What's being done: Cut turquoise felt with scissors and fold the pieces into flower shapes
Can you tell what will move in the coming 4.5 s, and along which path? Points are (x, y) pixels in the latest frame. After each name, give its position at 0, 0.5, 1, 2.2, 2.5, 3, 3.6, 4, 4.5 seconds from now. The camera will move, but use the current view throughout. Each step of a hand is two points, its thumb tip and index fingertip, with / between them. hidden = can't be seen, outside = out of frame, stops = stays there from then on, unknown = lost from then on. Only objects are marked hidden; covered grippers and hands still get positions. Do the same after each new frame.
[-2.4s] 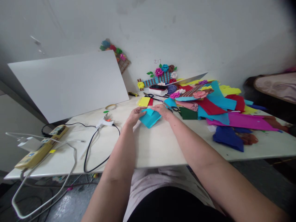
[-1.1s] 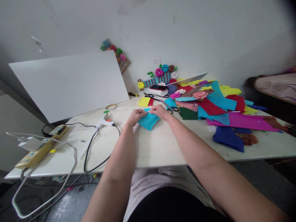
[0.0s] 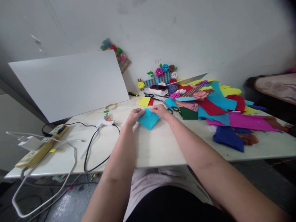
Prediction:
turquoise felt square: (148, 119) (149, 116) (147, 111) (148, 116) stops
right hand: (149, 110)/(154, 113) (152, 104)/(153, 109) (147, 107)/(147, 108) (147, 111)/(148, 111) (148, 108)/(151, 110) (149, 109)/(150, 109) (150, 108)/(148, 107) (151, 110)/(147, 109) (152, 110)/(146, 110)

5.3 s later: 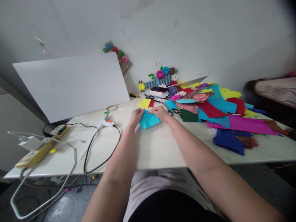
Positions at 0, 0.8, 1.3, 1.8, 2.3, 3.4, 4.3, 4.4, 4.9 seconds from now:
left hand: (145, 109)/(143, 115) (147, 109)/(144, 114) (146, 109)/(143, 114) (148, 110)/(144, 115) (147, 109)/(144, 115) (151, 112)/(147, 115) (148, 109)/(145, 115) stops
right hand: (149, 111)/(148, 114) (148, 111)/(153, 114) (149, 111)/(152, 114) (147, 114)/(153, 116) (146, 114)/(154, 115) (148, 117)/(150, 118) (149, 112)/(155, 114) stops

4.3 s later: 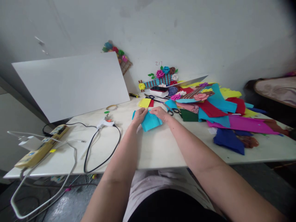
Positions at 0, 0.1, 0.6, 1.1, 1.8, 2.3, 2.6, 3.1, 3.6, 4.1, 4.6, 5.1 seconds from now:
turquoise felt square: (150, 121) (150, 121) (149, 120) (149, 120) (148, 113) (148, 111) (149, 113) (149, 115) stops
left hand: (148, 109)/(145, 114) (148, 109)/(145, 114) (147, 108)/(143, 114) (147, 108)/(143, 114) (144, 106)/(141, 111) (143, 106)/(141, 110) (144, 107)/(142, 110) (145, 108)/(143, 113) (143, 108)/(142, 113) stops
right hand: (149, 112)/(155, 114) (149, 112)/(156, 114) (149, 111)/(156, 114) (149, 110)/(155, 113) (153, 103)/(153, 109) (149, 109)/(150, 110) (149, 111)/(150, 112) (149, 113)/(150, 113) (149, 111)/(151, 113) (149, 110)/(151, 113) (149, 110)/(148, 110) (151, 111)/(146, 110)

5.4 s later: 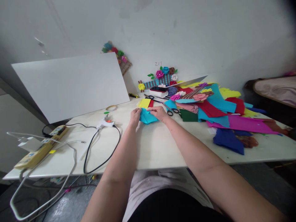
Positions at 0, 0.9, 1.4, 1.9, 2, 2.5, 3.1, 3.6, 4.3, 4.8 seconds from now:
left hand: (141, 109)/(140, 113) (145, 110)/(142, 114) (145, 109)/(143, 113) (147, 109)/(144, 113) (147, 109)/(144, 113) (147, 110)/(145, 113) (148, 110)/(146, 112) (148, 110)/(147, 112) (147, 109)/(146, 112) (147, 110)/(145, 113)
right hand: (151, 112)/(146, 111) (150, 113)/(145, 113) (151, 107)/(148, 110) (148, 111)/(154, 114) (148, 111)/(155, 113) (147, 112)/(153, 114) (148, 110)/(149, 113) (147, 113)/(148, 114) stops

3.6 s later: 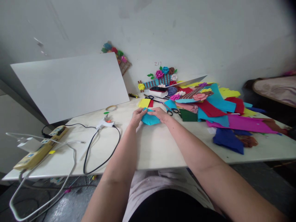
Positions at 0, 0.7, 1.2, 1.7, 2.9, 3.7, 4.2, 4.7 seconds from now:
turquoise felt square: (149, 118) (149, 118) (149, 118) (149, 118) (149, 118) (149, 117) (148, 116) (141, 109)
left hand: (148, 110)/(147, 112) (147, 109)/(146, 112) (147, 110)/(144, 113) (147, 109)/(144, 114) (147, 109)/(144, 113) (146, 108)/(144, 113) (145, 107)/(142, 112) (131, 106)/(132, 111)

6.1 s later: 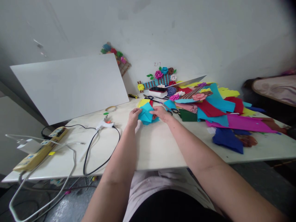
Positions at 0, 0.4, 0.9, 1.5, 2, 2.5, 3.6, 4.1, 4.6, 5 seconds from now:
turquoise felt square: (146, 112) (147, 112) (148, 114) (148, 116) stops
left hand: (143, 109)/(140, 111) (143, 111)/(141, 113) (143, 112)/(143, 112) (143, 111)/(143, 110) (143, 112)/(143, 111) (146, 112)/(144, 110) (146, 111)/(144, 107) (147, 112)/(144, 106) (148, 113)/(145, 113) (147, 113)/(144, 113)
right hand: (148, 112)/(151, 113) (150, 111)/(153, 113) (150, 111)/(150, 111) (151, 111)/(148, 109) (152, 112)/(148, 110) (152, 105)/(150, 110) (150, 107)/(152, 112) (149, 111)/(151, 113) stops

